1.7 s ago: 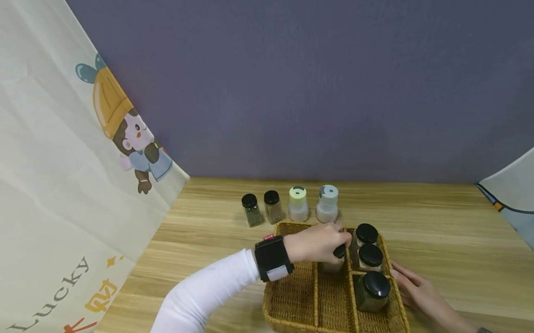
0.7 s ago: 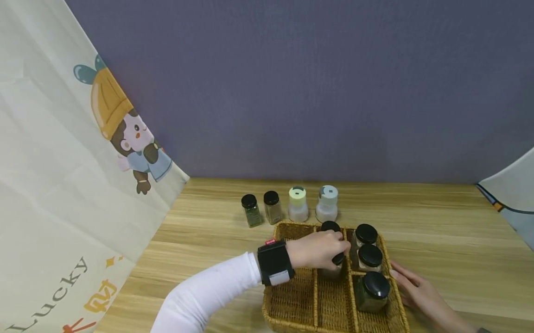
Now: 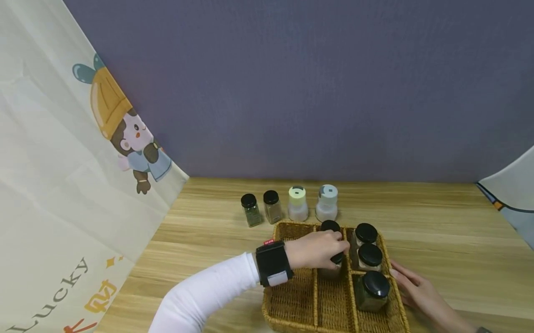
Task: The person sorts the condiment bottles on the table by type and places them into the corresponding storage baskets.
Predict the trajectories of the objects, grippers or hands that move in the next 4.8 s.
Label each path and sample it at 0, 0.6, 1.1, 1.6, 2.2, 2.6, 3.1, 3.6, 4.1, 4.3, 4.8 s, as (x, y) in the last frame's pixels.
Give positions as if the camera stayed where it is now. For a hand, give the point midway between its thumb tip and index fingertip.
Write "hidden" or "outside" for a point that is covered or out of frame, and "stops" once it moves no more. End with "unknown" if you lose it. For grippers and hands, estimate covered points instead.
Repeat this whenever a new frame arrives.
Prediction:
left hand: (345, 265) (346, 266) (339, 260) (319, 243) (290, 217) (278, 207) (265, 200) (262, 199) stops

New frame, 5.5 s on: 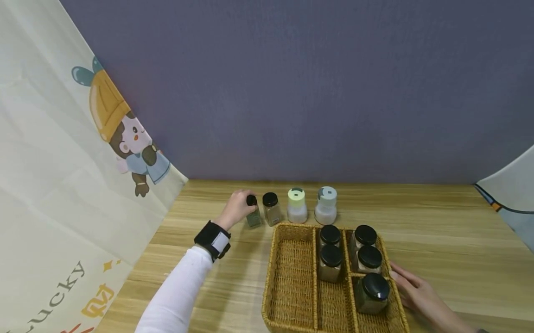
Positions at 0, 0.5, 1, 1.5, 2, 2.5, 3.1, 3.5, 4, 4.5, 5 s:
black-lidded jar of green herbs: (253, 212) (256, 210) (259, 203) (262, 206) hidden (288, 222) (323, 240) (326, 254) (345, 269) (376, 278) (393, 301)
left hand: (259, 202) (263, 199) (264, 197) (269, 198) (281, 202) (299, 213) (327, 233) (341, 248) (362, 269) (385, 286) (404, 307)

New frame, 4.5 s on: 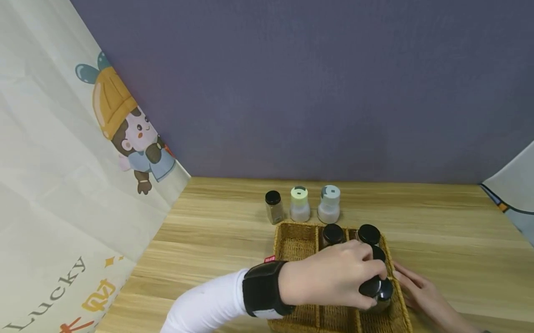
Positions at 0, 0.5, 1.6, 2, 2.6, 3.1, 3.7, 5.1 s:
black-lidded jar of green herbs: (368, 290) (388, 313) (399, 327) hidden hidden hidden hidden (381, 320)
left hand: (384, 295) (403, 317) (414, 320) (413, 327) outside outside outside (385, 320)

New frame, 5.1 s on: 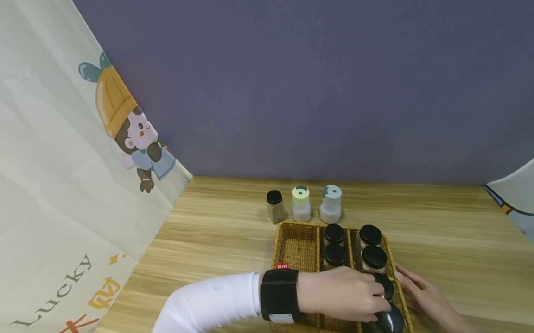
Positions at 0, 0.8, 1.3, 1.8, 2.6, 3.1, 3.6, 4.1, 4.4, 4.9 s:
black-lidded jar of brown spice: (276, 206) (276, 206) (276, 206) (276, 206) (276, 206) (266, 213) stops
left hand: (387, 321) (348, 255) (326, 230) (310, 213) (287, 205) (283, 200) stops

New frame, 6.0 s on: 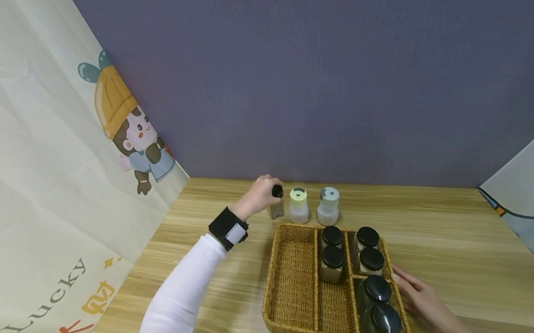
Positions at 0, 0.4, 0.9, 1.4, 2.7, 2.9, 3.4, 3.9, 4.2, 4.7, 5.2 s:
black-lidded jar of brown spice: (277, 203) (282, 205) (288, 208) (297, 218) (303, 258) (307, 263) (313, 276) (323, 288) (330, 292) (336, 298) (337, 298)
left hand: (284, 193) (290, 196) (297, 200) (307, 210) (316, 253) (320, 259) (323, 274) (335, 287) (343, 291) (348, 301) (348, 301)
right hand: (398, 273) (398, 273) (399, 272) (399, 272) (396, 283) stops

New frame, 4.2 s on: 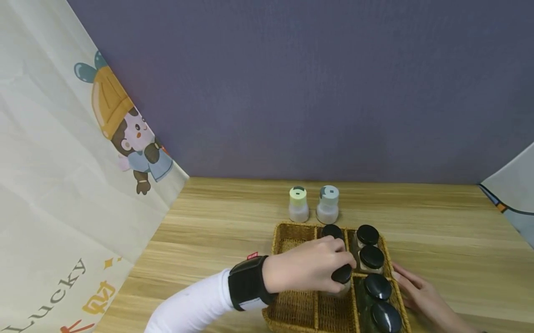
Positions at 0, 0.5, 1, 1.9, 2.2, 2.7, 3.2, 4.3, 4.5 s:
black-lidded jar of brown spice: (340, 280) (345, 286) (345, 287) (344, 292) (344, 292) (342, 292) (341, 292) (336, 288) (336, 288)
left hand: (352, 280) (357, 289) (356, 289) (353, 296) (353, 295) (353, 294) (350, 295) (349, 279) (347, 269)

